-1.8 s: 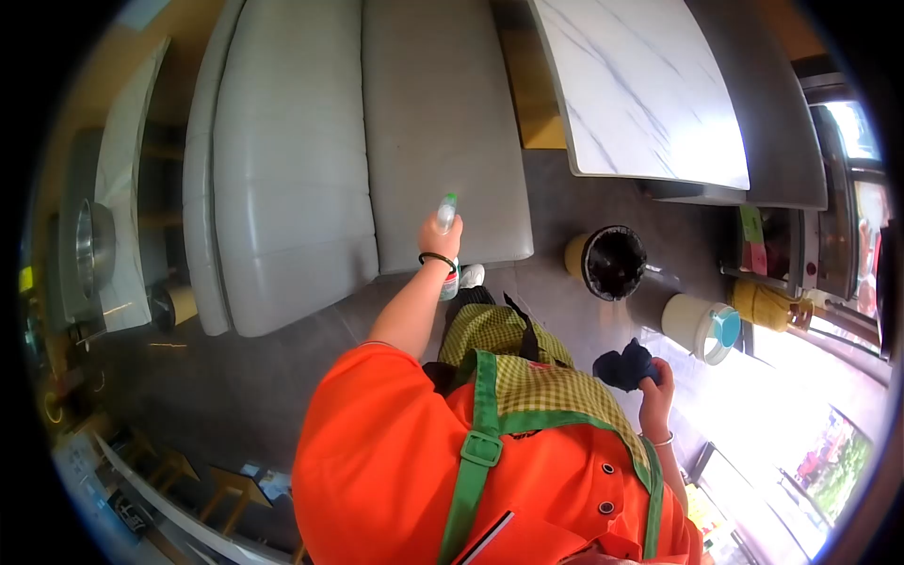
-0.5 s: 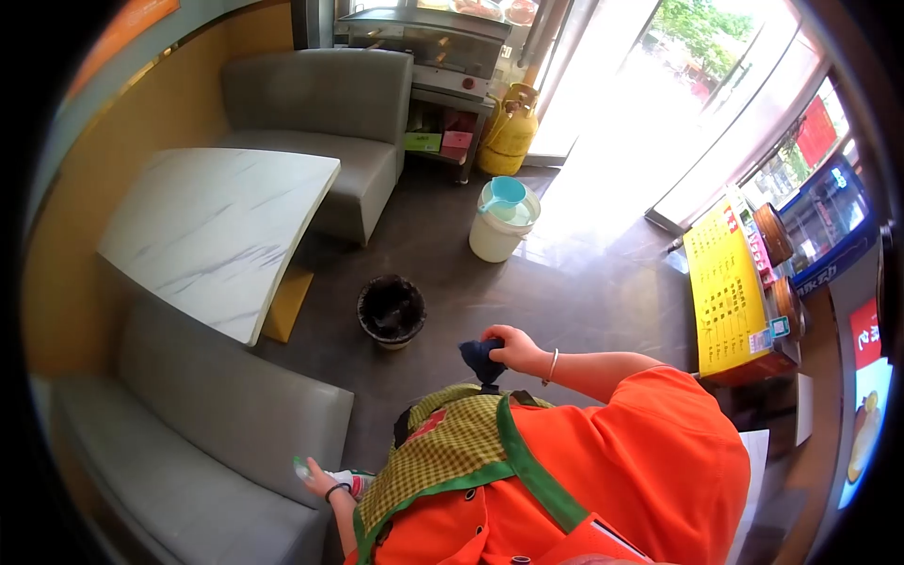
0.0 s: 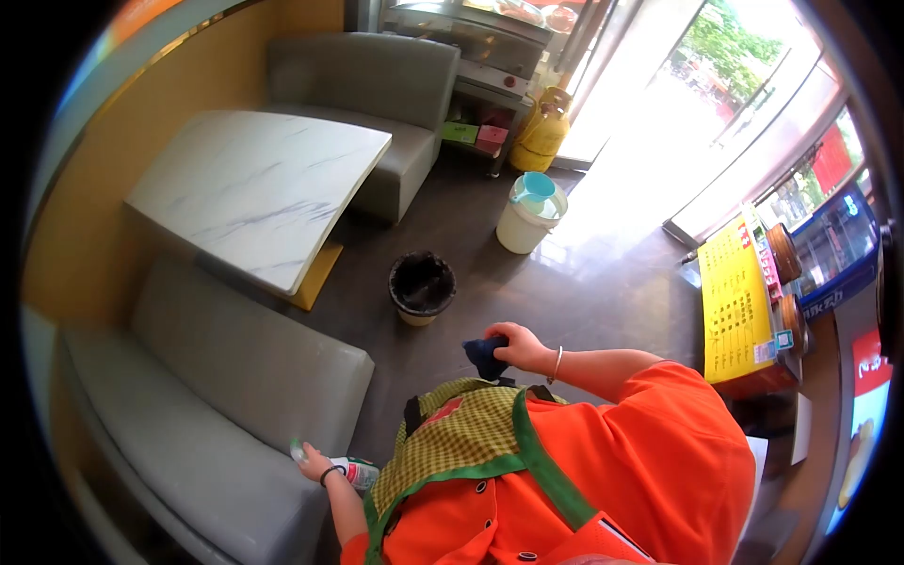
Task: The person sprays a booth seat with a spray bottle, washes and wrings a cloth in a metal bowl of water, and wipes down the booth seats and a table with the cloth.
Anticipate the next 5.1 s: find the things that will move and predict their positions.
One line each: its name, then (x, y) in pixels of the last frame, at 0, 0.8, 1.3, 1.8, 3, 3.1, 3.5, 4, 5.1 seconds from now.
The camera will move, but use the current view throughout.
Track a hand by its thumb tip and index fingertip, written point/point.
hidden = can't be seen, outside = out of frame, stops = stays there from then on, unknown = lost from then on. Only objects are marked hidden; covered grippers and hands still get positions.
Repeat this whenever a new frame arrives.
spray bottle with green nozzle: (345, 470) (318, 509) (325, 493) (324, 433) (221, 300) (215, 295) (197, 286) (181, 294) (213, 403)
dark blue cloth: (486, 356) (455, 393) (461, 396) (478, 381) (412, 306) (400, 306) (381, 295) (370, 297) (350, 299)
left hand: (304, 441)/(306, 446) (320, 473)/(320, 479) (343, 455)/(339, 459) (353, 404)/(348, 409) (236, 301)/(235, 307) (228, 297)/(227, 302) (205, 284)/(204, 288) (179, 290)/(178, 296) (237, 408)/(239, 414)
right hand: (498, 352)/(490, 338) (471, 385)/(459, 373) (479, 390)/(467, 377) (496, 376)/(486, 363) (424, 292)/(422, 286) (413, 293)/(411, 287) (392, 283)/(392, 276) (381, 283)/(381, 277) (359, 284)/(354, 278)

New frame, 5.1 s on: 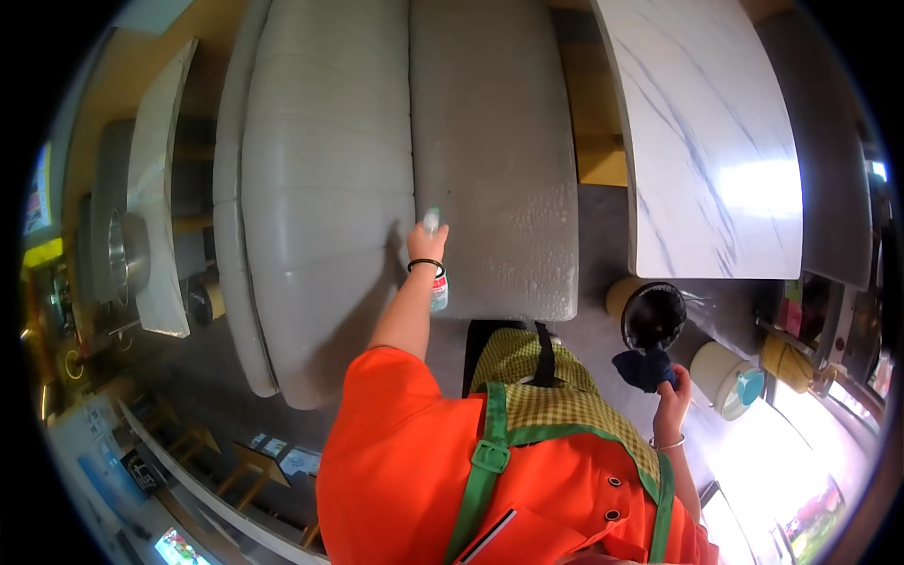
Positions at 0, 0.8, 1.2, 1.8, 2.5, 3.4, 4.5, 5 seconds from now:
spray bottle with green nozzle: (436, 266) (483, 360) (475, 313) (444, 250) (710, 250) stops
dark blue cloth: (644, 369) (646, 464) (644, 463) (631, 444) (674, 423) (510, 471) (141, 384) (154, 302)
left hand: (439, 227)/(432, 229) (489, 333)/(479, 330) (476, 273)/(466, 269) (449, 205)/(436, 200) (744, 245)/(731, 205) (503, 457)/(512, 427) (121, 394)/(121, 391) (153, 349)/(153, 342)
right hand: (664, 383)/(668, 369) (655, 475)/(661, 464) (654, 475)/(662, 465) (643, 460)/(652, 449) (683, 443)/(691, 435) (533, 497)/(505, 503) (153, 369)/(155, 363) (157, 310)/(151, 296)

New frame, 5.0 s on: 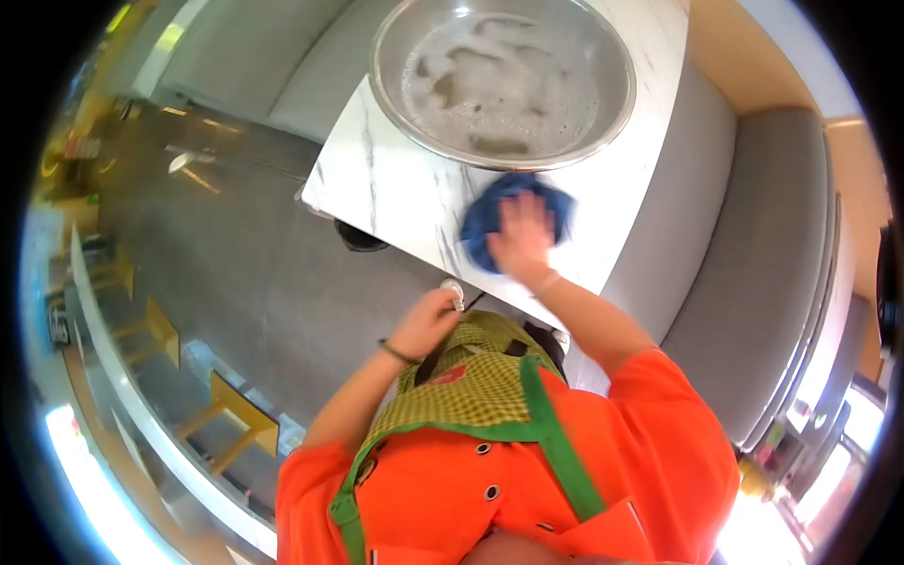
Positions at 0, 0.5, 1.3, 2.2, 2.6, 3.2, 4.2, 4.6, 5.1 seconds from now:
dark blue cloth: (514, 219) (471, 242) (531, 120) (455, 70) (514, 78) (513, 77) (503, 70) (512, 77) (497, 78)
left hand: (459, 317)/(460, 299) (369, 251)/(375, 245) (480, 64)/(500, 27) (471, 60)/(486, 72) (498, 39)/(498, 40) (528, 53)/(546, 70) (510, 57)/(518, 54) (515, 45)/(525, 48) (467, 74)/(455, 45)
right hand: (498, 236)/(512, 200) (471, 274)/(465, 239) (571, 101)/(570, 105) (416, 65)/(436, 66) (534, 68)/(536, 66) (491, 43)/(487, 52) (491, 39)/(489, 41) (499, 18)/(514, 22) (522, 119)/(518, 108)

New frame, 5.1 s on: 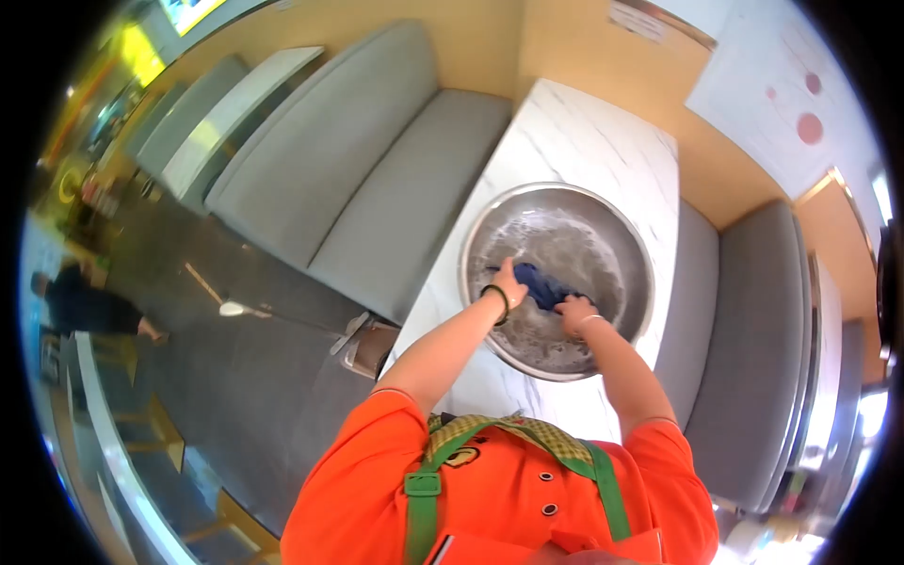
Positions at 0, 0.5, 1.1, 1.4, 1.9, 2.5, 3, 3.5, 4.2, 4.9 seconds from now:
dark blue cloth: (545, 288) (585, 259) (576, 283) (585, 276) (585, 295) (592, 304) (599, 313) (592, 290) (582, 263) (596, 290)
left hand: (524, 287)/(511, 255) (580, 279)/(574, 257) (560, 275)/(559, 249) (564, 277)/(605, 264) (571, 265)/(586, 251) (578, 294)/(578, 277) (575, 292)/(597, 279) (586, 275)/(586, 267) (581, 270)/(582, 250) (581, 266)/(585, 257)
right hand: (565, 322)/(560, 311) (608, 256)/(603, 253) (572, 284)/(574, 267) (571, 292)/(568, 284) (566, 282)/(566, 270) (580, 285)/(580, 269) (580, 302)/(584, 295) (572, 277)/(576, 275) (585, 274)/(592, 243) (622, 268)/(614, 266)

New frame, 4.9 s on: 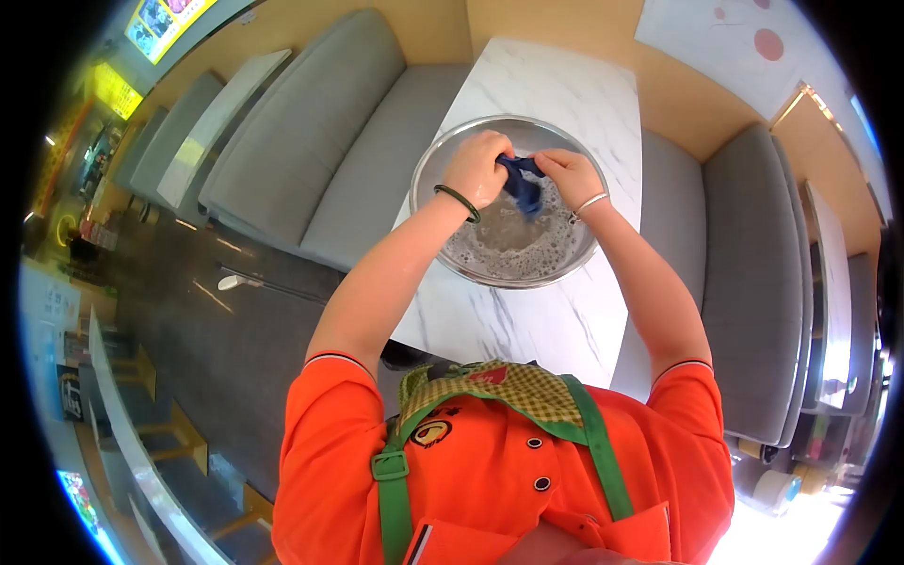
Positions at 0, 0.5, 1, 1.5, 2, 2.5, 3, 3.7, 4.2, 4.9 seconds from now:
dark blue cloth: (521, 182) (617, 283) (640, 493) outside (762, 537) (815, 470) (806, 417) (775, 315) (755, 302) (749, 393)
left hand: (498, 161)/(501, 152) (600, 260)/(602, 240) (661, 495)/(669, 481) (729, 542)/(731, 539) (761, 548)/(769, 542) (803, 491)/(813, 475) (800, 434)/(805, 423) (793, 421)/(795, 414) stops
right hand: (541, 157)/(537, 160) (678, 232)/(662, 222) (711, 496)/(698, 492) outside (767, 537)/(769, 528) (814, 463)/(815, 460) (805, 410)/(806, 402) (779, 307)/(778, 304) (756, 297)/(760, 287) (743, 399)/(740, 393)

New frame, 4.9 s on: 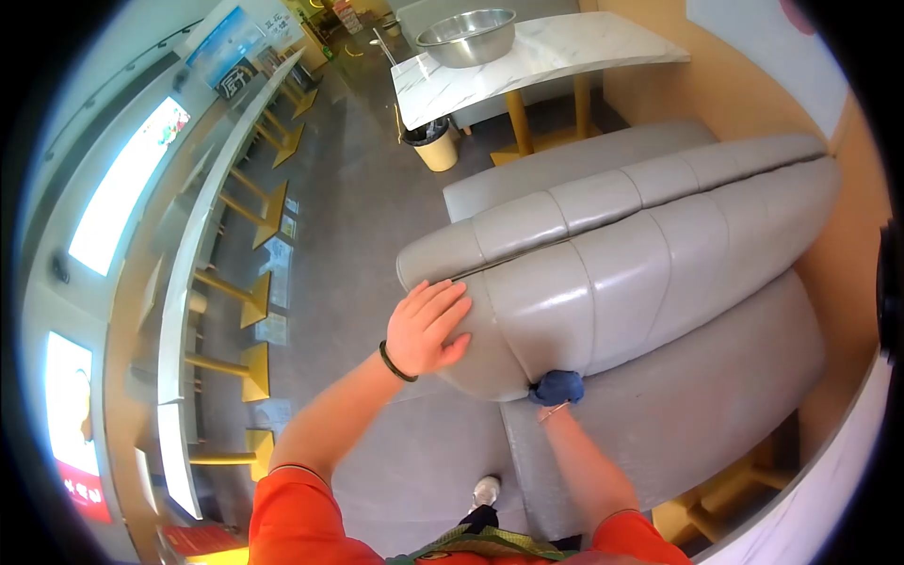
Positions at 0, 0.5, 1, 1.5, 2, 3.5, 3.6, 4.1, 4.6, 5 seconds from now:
dark blue cloth: (557, 387) (604, 419) (763, 433) (770, 446) (770, 420) (757, 431) (752, 430) (755, 434) (743, 451) (760, 524)
left hand: (464, 333)/(465, 300) (474, 341)/(481, 313) (707, 269)/(734, 231) (727, 245)/(747, 192) (731, 248)/(739, 192) (737, 259)/(738, 191) (715, 231)/(724, 179) (693, 209)/(704, 175) (701, 218)/(717, 181) (727, 247)/(754, 204)
right hand: (537, 375)/(545, 363) (605, 400)/(591, 398) (751, 419)/(779, 397) (766, 442)/(784, 440) (774, 411)/(781, 423) (762, 430)/(761, 417) (757, 422)/(758, 416) (754, 426)/(774, 419) (740, 440)/(761, 438) (759, 513)/(784, 490)

